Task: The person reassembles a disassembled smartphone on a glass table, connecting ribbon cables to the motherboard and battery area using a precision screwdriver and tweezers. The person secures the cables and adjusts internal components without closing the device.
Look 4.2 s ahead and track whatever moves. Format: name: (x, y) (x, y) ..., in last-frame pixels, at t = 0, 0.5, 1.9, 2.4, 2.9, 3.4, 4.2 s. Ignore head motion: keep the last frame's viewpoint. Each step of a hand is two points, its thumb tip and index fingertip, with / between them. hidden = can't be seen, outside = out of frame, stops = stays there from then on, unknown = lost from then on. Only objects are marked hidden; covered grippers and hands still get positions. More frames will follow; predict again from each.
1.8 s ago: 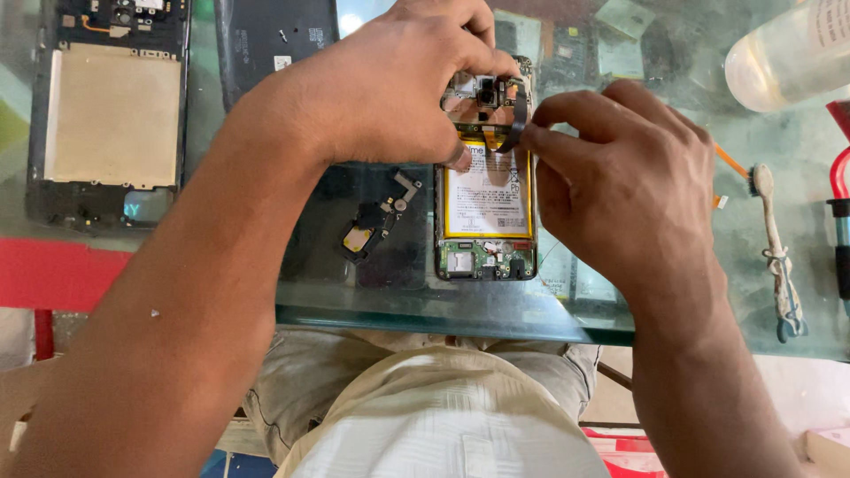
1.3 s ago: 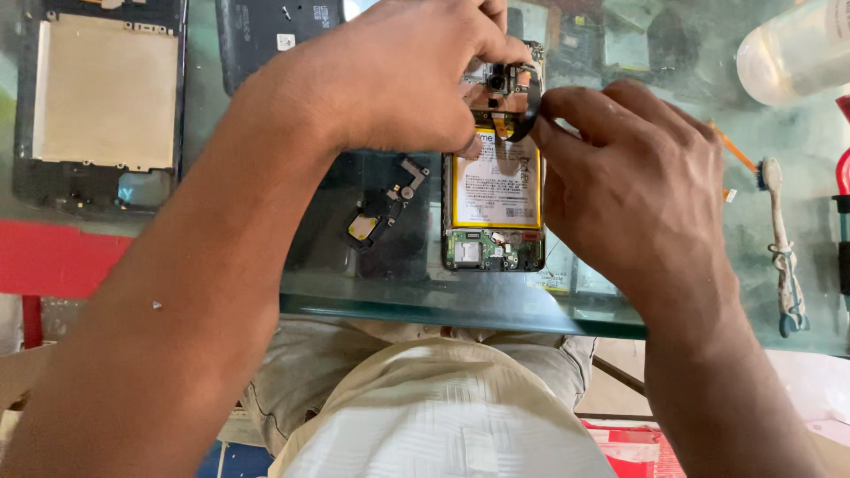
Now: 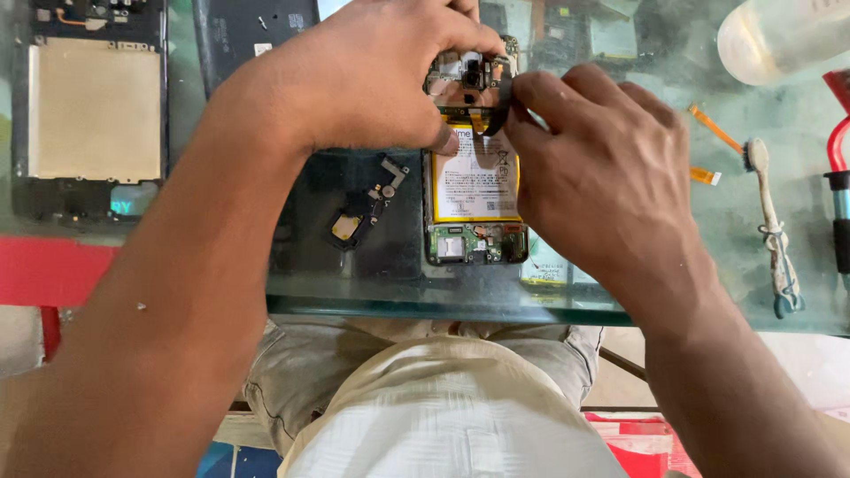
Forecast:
orange and black ribbon cable: (501, 109) (497, 121) (513, 107) (502, 107) (496, 111) (501, 112) (514, 92)
phone motherboard: (469, 82) (462, 81) (490, 98) hidden hidden hidden hidden
left hand: (437, 159)/(484, 57) (439, 136)/(497, 63) (456, 94)/(489, 94) (476, 97)/(493, 77) (476, 102)/(489, 75) (481, 106)/(491, 86) (495, 90)/(503, 74)
right hand: (533, 152)/(511, 128) (582, 135)/(530, 95) (534, 122)/(527, 109) (582, 132)/(534, 116) (586, 136)/(540, 118) (587, 134)/(538, 115) (617, 106)/(574, 73)

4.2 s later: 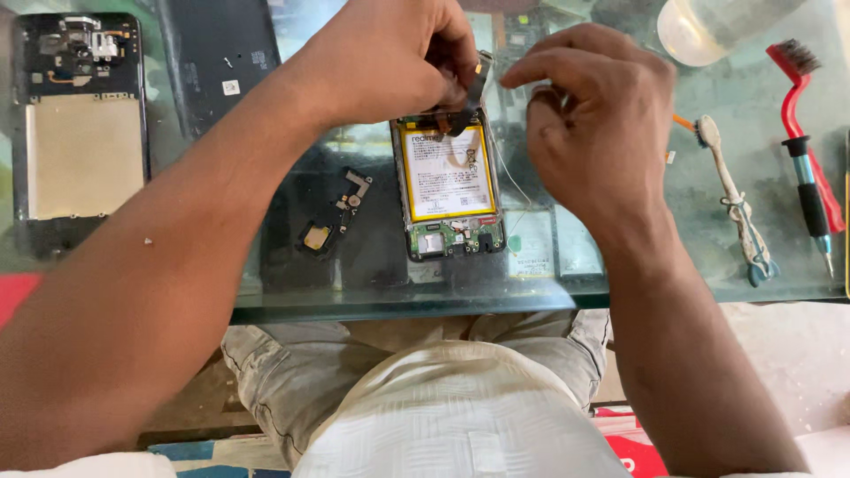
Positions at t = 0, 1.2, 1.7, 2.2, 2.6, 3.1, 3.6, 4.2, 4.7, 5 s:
white precision screwdriver: hidden (594, 82) (588, 80) (586, 41) (568, 49) (560, 51) (555, 56) (556, 56) (558, 56) (569, 48)
orange and black ribbon cable: (471, 98) (427, 151) (423, 135) (422, 148) (422, 148) (420, 151) (421, 152) (422, 155) (428, 152) (436, 139)
phone motherboard: hidden hidden (457, 77) (463, 82) (462, 81) (456, 79) (457, 80) (460, 84) (464, 84) (441, 94)
left hand: (454, 99)/(459, 83) (463, 126)/(475, 104) (451, 100)/(460, 88) (449, 103)/(456, 95) (457, 105)/(459, 91) (454, 106)/(452, 96) (453, 106)/(453, 97) (453, 108)/(454, 96) (452, 104)/(454, 95) (455, 115)/(449, 98)
right hand: (560, 100)/(516, 75) (578, 88)/(591, 66) (583, 94)/(595, 71) (598, 14)/(573, 21) (557, 48)/(541, 59) (555, 45)/(538, 55) (552, 46)/(534, 58) (550, 46)/(534, 58) (554, 47)/(536, 59) (561, 37)/(547, 46)

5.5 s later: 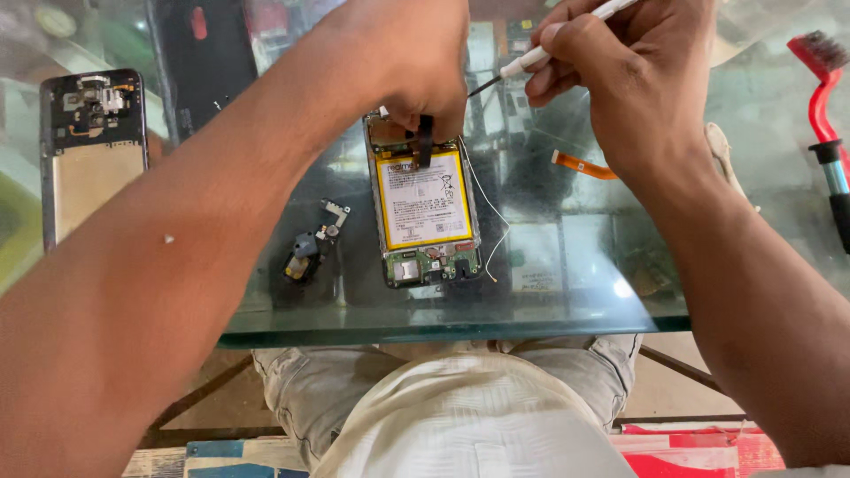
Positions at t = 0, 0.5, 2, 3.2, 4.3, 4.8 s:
white precision screwdriver: (564, 42) (577, 32) (510, 99) (518, 129) (532, 198) (532, 198)
orange and black ribbon cable: (425, 142) (415, 149) (413, 152) (422, 151) (415, 116) (437, 122)
phone motherboard: (396, 127) (423, 122) (426, 98) hidden (397, 99) (397, 99)
left hand: (440, 141)/(427, 111) (429, 126)/(436, 116) (430, 130)/(442, 104) (440, 122)/(442, 108) outside (440, 146)/(450, 118)
right hand: (568, 25)/(550, 37) (579, 10)/(554, 25) (504, 135)/(497, 136) (512, 133)/(491, 131) (522, 234)/(527, 189) (533, 226)/(534, 200)

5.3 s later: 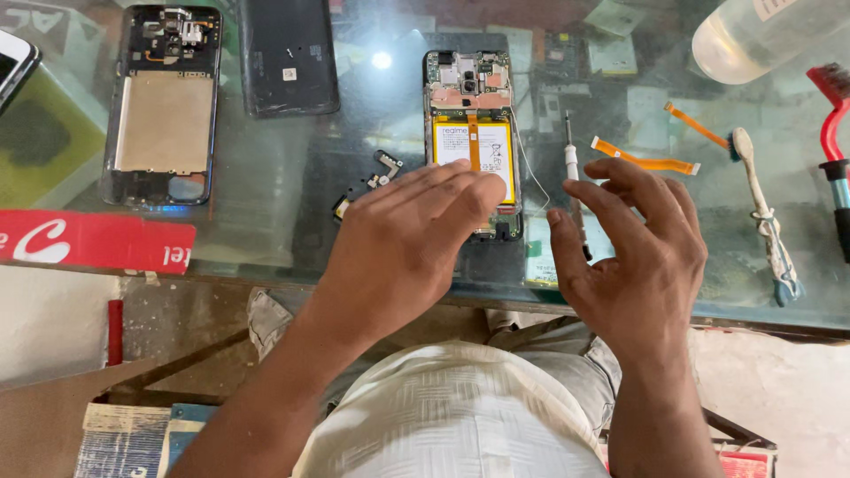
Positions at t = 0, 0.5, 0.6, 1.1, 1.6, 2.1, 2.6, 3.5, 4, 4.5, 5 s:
white precision screwdriver: (574, 178) (574, 178) (574, 178) (574, 178) (574, 178) (574, 178) (574, 178) (673, 122) (661, 118) (662, 122) (637, 169)
orange and black ribbon cable: (474, 145) (475, 166) stops
left hand: (468, 209)/(491, 185) (472, 262)/(478, 234) (472, 264)/(478, 235) (463, 256)/(471, 227) (462, 262)/(470, 233) (466, 261)/(472, 234) (467, 258)/(472, 236) (460, 261)/(470, 239) (461, 258)/(471, 237) (460, 255)/(471, 237) (447, 260)/(467, 241)
right hand: (561, 211)/(572, 191) (562, 215)/(573, 190) (563, 217)/(574, 191) (523, 251)/(524, 230) (505, 265)/(494, 242) (526, 261)/(517, 242) (622, 274)/(628, 248) (683, 159)/(683, 162) (680, 143)/(681, 131) (678, 150)/(681, 140) (681, 199)/(674, 190)

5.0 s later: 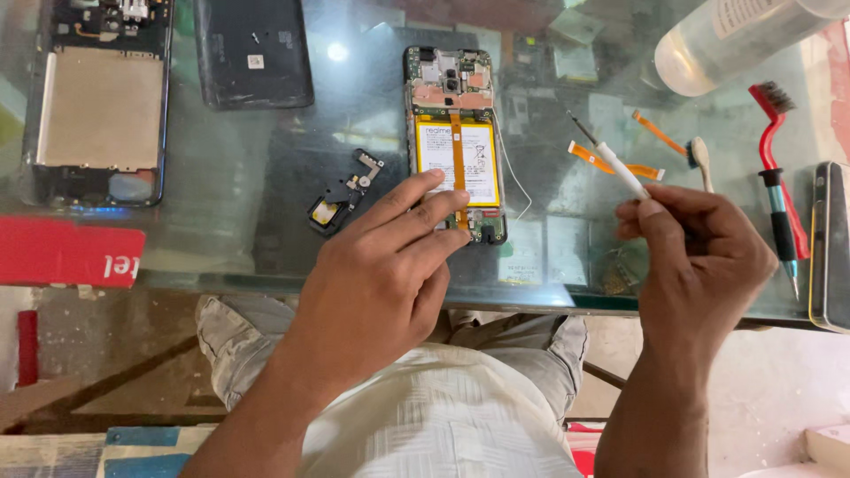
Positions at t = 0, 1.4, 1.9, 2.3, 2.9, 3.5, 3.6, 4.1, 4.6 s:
white precision screwdriver: (622, 170) (568, 266) (568, 267) (566, 268) (565, 270) (564, 269) (563, 269) (563, 268) (692, 257)
right hand: (657, 200)/(650, 191) (609, 269)/(602, 258) (613, 275)/(604, 260) (609, 278)/(601, 262) (610, 281)/(601, 261) (609, 280)/(601, 263) (609, 279)/(601, 262) (612, 281)/(605, 263) (714, 259)/(712, 250)

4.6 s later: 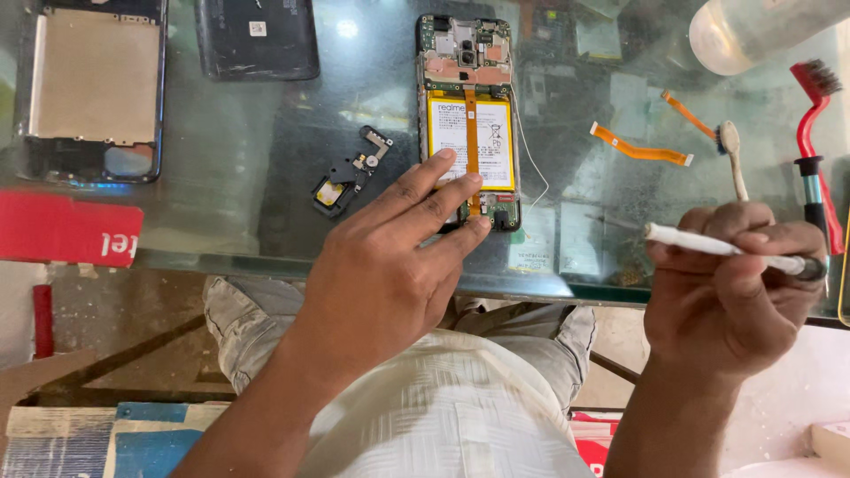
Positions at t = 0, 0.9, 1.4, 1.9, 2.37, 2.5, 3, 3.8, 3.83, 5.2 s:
white precision screwdriver: (717, 247) (628, 188) (626, 189) (623, 196) (571, 193) (570, 171) (558, 197) (564, 186) (564, 186) (539, 206)
right hand: (740, 249)/(738, 240) (621, 185)/(729, 166) (613, 186)/(718, 166) (608, 196)/(705, 195) (551, 207)/(671, 151) (535, 194)/(656, 130) (522, 211)/(652, 137) (500, 218)/(642, 135) (499, 220)/(636, 131) (524, 218)/(578, 145)

